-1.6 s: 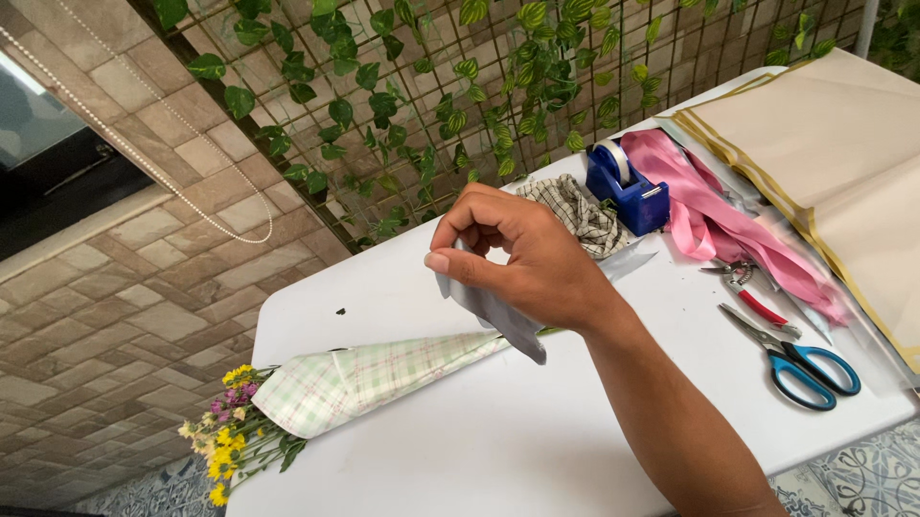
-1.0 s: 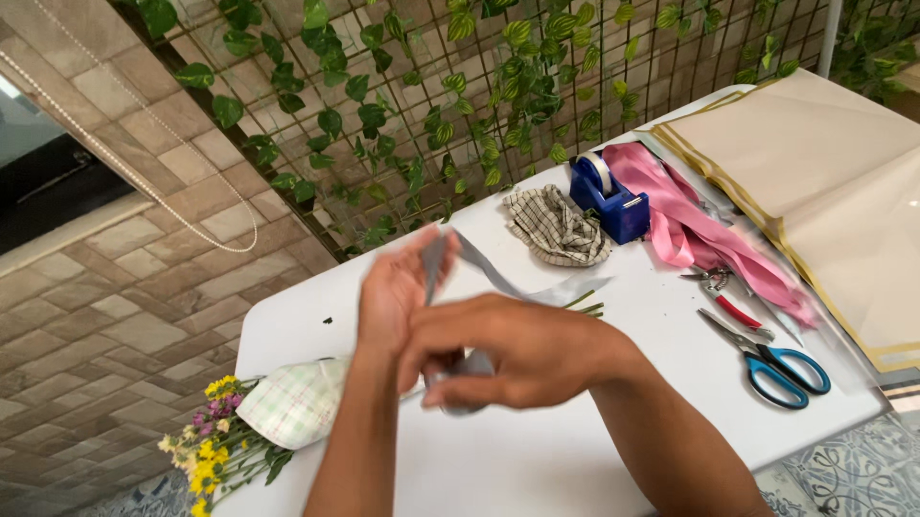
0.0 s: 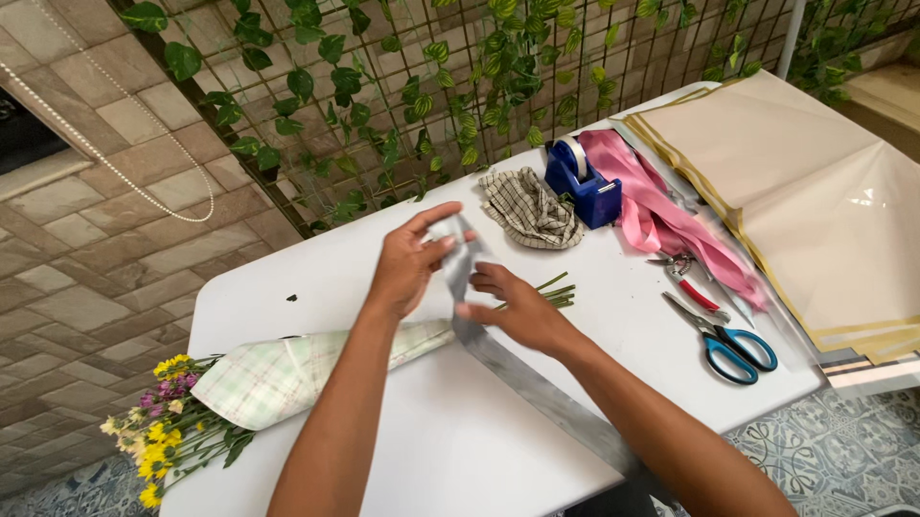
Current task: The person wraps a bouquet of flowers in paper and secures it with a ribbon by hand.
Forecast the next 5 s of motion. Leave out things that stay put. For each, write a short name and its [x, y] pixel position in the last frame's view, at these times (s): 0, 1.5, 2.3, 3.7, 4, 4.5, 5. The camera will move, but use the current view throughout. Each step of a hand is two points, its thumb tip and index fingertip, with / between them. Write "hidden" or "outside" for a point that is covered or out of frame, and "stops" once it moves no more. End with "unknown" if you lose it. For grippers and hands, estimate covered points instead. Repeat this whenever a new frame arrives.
flower bouquet in plaid paper: [319, 368] [317, 383] [240, 429] [215, 435] [178, 460] [168, 467] [229, 429]
grey satin ribbon: [503, 365] [492, 372] [470, 371] [496, 390] [467, 388] [486, 363] [496, 285]
left hand: [456, 242]/[452, 202] [450, 340]/[461, 302] [412, 326]/[435, 294] [434, 333]/[444, 310] [413, 318]/[420, 298] [423, 342]/[430, 322] [445, 349]/[451, 331]
right hand: [458, 314]/[471, 272] [498, 385]/[514, 392] [478, 376]/[482, 385] outside [470, 388]/[470, 330] [493, 262]/[463, 259] [556, 335]/[546, 365]

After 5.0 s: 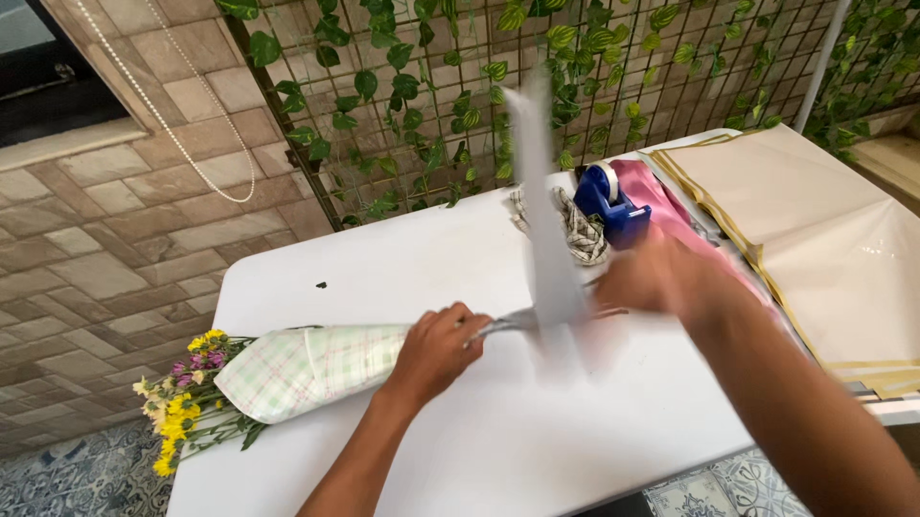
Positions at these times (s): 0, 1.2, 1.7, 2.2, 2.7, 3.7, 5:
grey satin ribbon: [549, 280] [512, 322] [504, 307] [504, 322] [496, 314] [532, 345] [515, 355]
left hand: [480, 342]/[487, 325] [477, 355]/[485, 339] [481, 343]/[488, 333] [459, 307]/[469, 289] [464, 322]/[473, 306] [472, 328]/[481, 311] [480, 351]/[491, 334]
right hand: [628, 314]/[618, 340] [519, 274]/[494, 268] [490, 288]/[466, 270] [522, 408]/[513, 374] [510, 320]/[495, 322] [550, 425]/[544, 436] [540, 415]/[504, 406]

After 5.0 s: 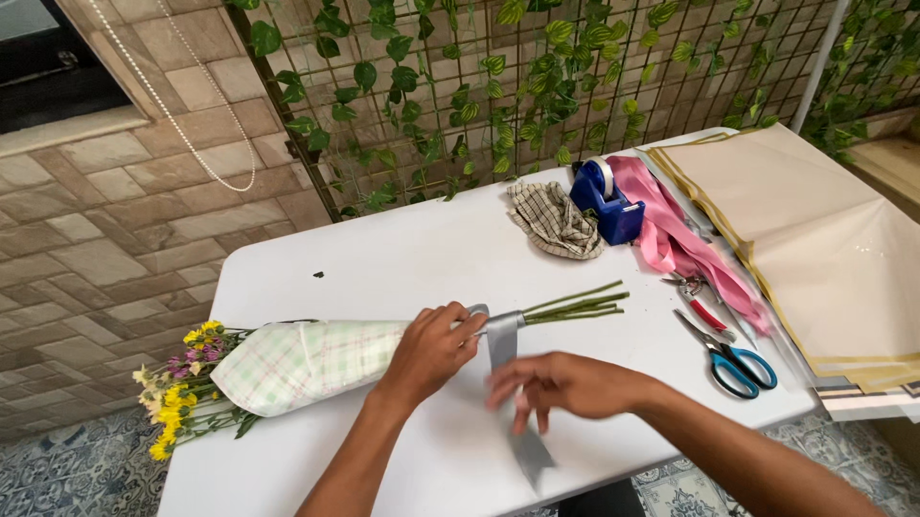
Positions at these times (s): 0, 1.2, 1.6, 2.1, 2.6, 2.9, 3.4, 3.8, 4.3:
flower bouquet in plaid paper: [345, 356] [353, 378] [359, 373] [359, 373] [359, 373] [359, 368] [348, 361] [354, 377] [363, 382]
grey satin ribbon: [503, 342] [487, 373] [517, 341] [522, 334] [524, 329] [522, 329] [513, 343] [506, 348] [516, 363]
left hand: [470, 338]/[480, 321] [479, 385]/[486, 362] [499, 344]/[488, 323] [499, 340]/[472, 304] [471, 320]/[474, 301] [505, 359]/[480, 304] [486, 342]/[467, 300] [496, 370]/[478, 328] [495, 376]/[490, 343]
right hand: [525, 397]/[490, 388] [505, 404]/[500, 404] [503, 304]/[501, 301] [516, 270]/[515, 261] [525, 265]/[523, 258] [516, 278]/[513, 272] [530, 418]/[516, 417] [541, 329]/[510, 323] [522, 339]/[512, 335]

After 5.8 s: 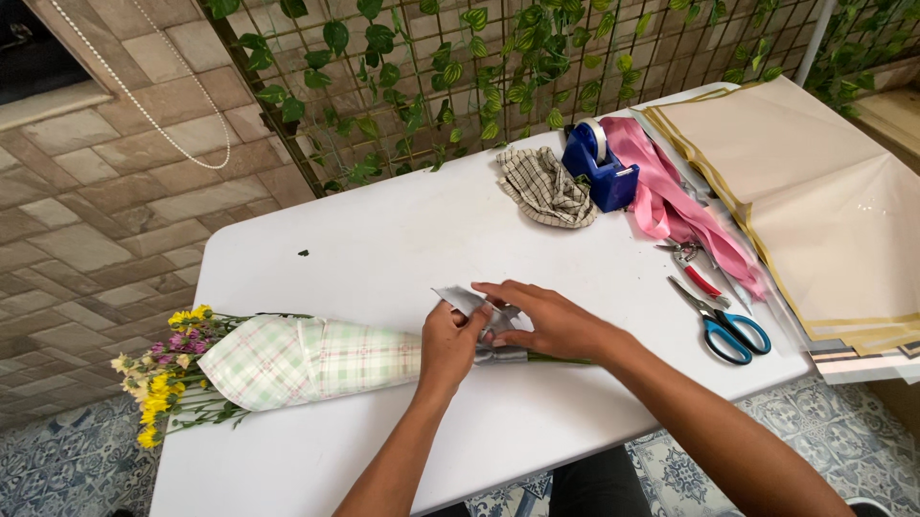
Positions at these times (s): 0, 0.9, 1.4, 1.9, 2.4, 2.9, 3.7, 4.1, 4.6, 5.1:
flower bouquet in plaid paper: [345, 356] [345, 356] [345, 356] [345, 356] [345, 356] [345, 356] [345, 356] [351, 335] [341, 325] [341, 325]
grey satin ribbon: [492, 323] [500, 351] [502, 352] [502, 368] [502, 368] [494, 375] [499, 368] [489, 366] [460, 375] [466, 369]
left hand: [487, 311]/[480, 309] [468, 355]/[482, 348] [501, 383]/[496, 393] [515, 439]/[506, 449] [491, 397]/[477, 413] [493, 396]/[487, 408] [461, 396]/[457, 394] [413, 366]/[402, 344] [457, 386]/[437, 381] [433, 398]/[444, 387]
right hand: [495, 340]/[478, 285] [513, 337]/[514, 349] [496, 304]/[484, 305] [477, 289]/[470, 290] [486, 288]/[488, 283] [486, 341]/[493, 347] [495, 344]/[491, 319] [501, 379]/[495, 353] [465, 358]/[428, 354] [473, 348]/[462, 354]

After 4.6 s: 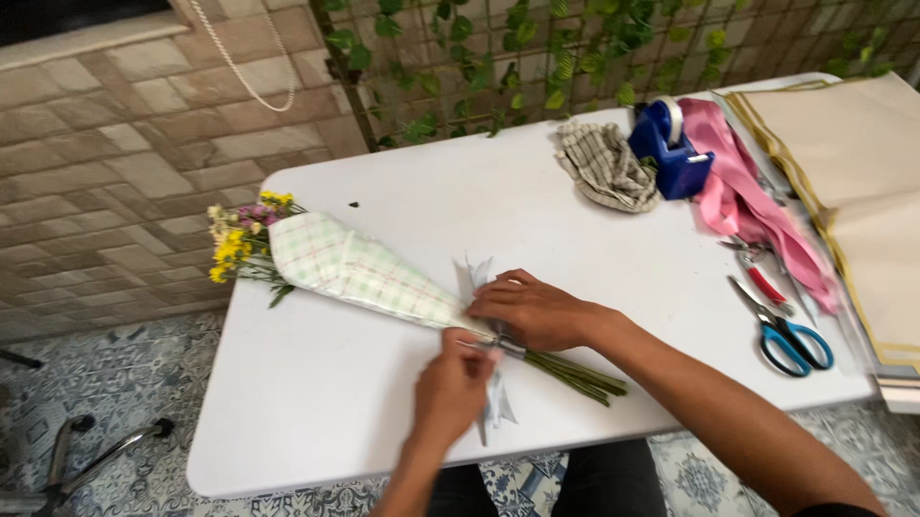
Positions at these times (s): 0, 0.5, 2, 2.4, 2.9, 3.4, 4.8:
grey satin ribbon: [497, 340] [504, 336] [511, 326] [514, 327] [513, 327] [512, 329] [505, 325]
left hand: [493, 350]/[473, 344] [468, 358]/[479, 349] [489, 341]/[478, 361] [502, 319]/[491, 329] [500, 342]/[497, 343] [490, 342]/[486, 352] [490, 309]/[490, 310]
right hand: [504, 325]/[468, 316] [513, 316]/[501, 320] [520, 316]/[512, 313] [520, 312]/[516, 310] [523, 303]/[521, 307] [535, 306]/[534, 311] [508, 312]/[501, 307]

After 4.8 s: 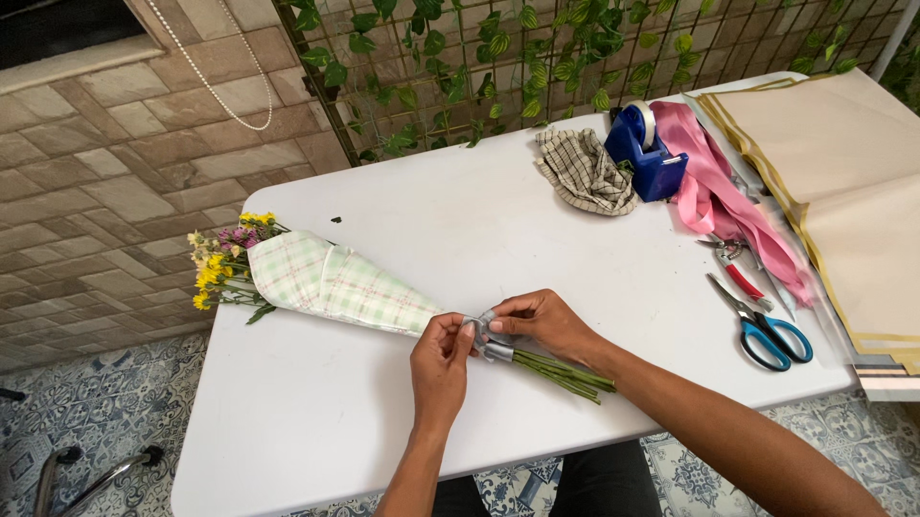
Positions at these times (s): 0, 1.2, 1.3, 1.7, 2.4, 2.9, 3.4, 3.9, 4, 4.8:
grey satin ribbon: [487, 340] [485, 338] [485, 338] [485, 339] [488, 349] [482, 345] [486, 335] [466, 319] [463, 321] [464, 334]
left hand: [471, 324]/[472, 326] [479, 331]/[483, 326] [477, 333]/[483, 325] [473, 335]/[475, 319] [438, 359]/[459, 331] [445, 321]/[449, 301] [438, 323]/[439, 283] [479, 337]/[479, 330] [481, 327]/[477, 328] [453, 340]/[461, 323]
right hand: [490, 326]/[483, 322] [492, 349]/[487, 325] [493, 350]/[488, 328] [491, 336]/[487, 334] [501, 324]/[489, 318] [484, 318]/[467, 309] [480, 316]/[470, 307] [475, 331]/[476, 273] [482, 349]/[481, 304] [473, 339]/[472, 334]

